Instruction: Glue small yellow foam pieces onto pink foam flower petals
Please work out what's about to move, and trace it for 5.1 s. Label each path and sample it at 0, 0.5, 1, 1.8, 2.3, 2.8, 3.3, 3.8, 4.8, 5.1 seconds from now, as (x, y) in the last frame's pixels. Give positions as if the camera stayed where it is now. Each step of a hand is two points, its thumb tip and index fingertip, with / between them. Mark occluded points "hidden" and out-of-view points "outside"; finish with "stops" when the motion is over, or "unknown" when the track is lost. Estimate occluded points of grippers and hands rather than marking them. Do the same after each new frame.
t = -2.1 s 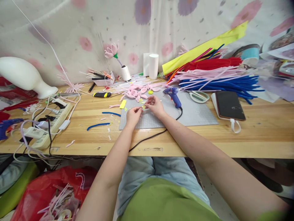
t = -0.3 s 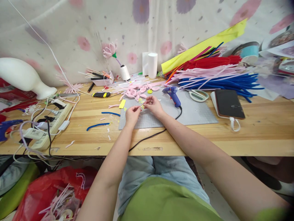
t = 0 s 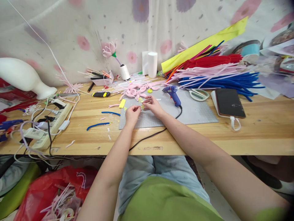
left hand: (140, 107)/(141, 107) (141, 108)/(141, 108) (141, 108)/(141, 108) (140, 106)/(139, 107) (140, 107)/(140, 108) (140, 107)/(141, 108) (137, 105)/(133, 101) (141, 103)/(142, 102) (140, 104)/(141, 107) (141, 104)/(141, 106)
right hand: (143, 104)/(146, 99) (143, 106)/(144, 101) (143, 106)/(145, 101) (143, 109)/(140, 101) (141, 109)/(141, 101) (141, 108)/(143, 101) (143, 103)/(147, 98) (141, 103)/(145, 100) stops

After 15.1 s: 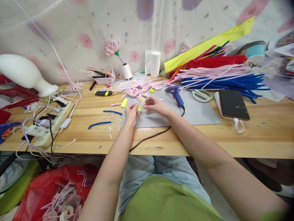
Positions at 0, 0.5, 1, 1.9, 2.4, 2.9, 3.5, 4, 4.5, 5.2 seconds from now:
blue hot glue gun: (175, 93) (168, 97) (160, 100) (158, 102) (158, 102) (173, 92) (176, 91) (175, 90) (175, 91) (177, 94)

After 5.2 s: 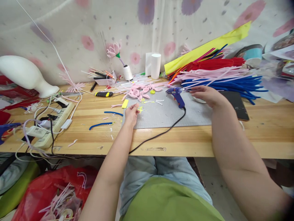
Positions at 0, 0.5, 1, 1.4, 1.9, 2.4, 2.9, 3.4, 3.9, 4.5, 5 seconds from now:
white-handled scissors: (198, 98) (197, 97) (196, 92) (213, 66) (153, 104) (156, 110) (155, 110) (155, 110) (156, 106) (152, 104) (154, 101)
left hand: (140, 102)/(137, 105) (140, 103)/(137, 105) (138, 102)/(136, 105) (136, 102)/(134, 105) (133, 104)/(134, 103) (137, 104)/(134, 104) (138, 105)/(133, 103) (139, 106)/(134, 104) (139, 105)/(136, 103) (148, 106)/(144, 105) (150, 111)/(147, 108)
right hand: (190, 95)/(188, 90) (196, 96)/(198, 91) (195, 91)/(196, 93) (203, 73)/(210, 72) (153, 108)/(155, 104) (155, 115)/(157, 109) (154, 115)/(157, 110) (154, 114)/(157, 110) (154, 110)/(160, 108) (145, 110)/(151, 104) (147, 106)/(154, 103)

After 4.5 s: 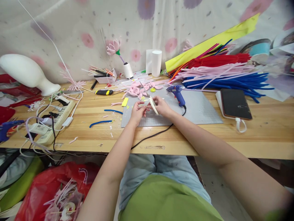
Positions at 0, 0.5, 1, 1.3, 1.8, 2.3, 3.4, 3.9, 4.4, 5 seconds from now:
white-handled scissors: (152, 102) (154, 99) (154, 100) (157, 105) (158, 109) stops
left hand: (148, 104)/(144, 104) (150, 109)/(147, 106) (146, 108)/(148, 107) (142, 108)/(141, 109) (139, 110)/(139, 111) stops
right hand: (145, 108)/(151, 102) (147, 104)/(154, 102) (148, 104)/(155, 102) (158, 109)/(161, 104) (158, 112)/(161, 106) (158, 112)/(160, 106) (158, 111)/(161, 106) (158, 110)/(161, 105) (158, 110)/(161, 104) (161, 109)/(161, 104)

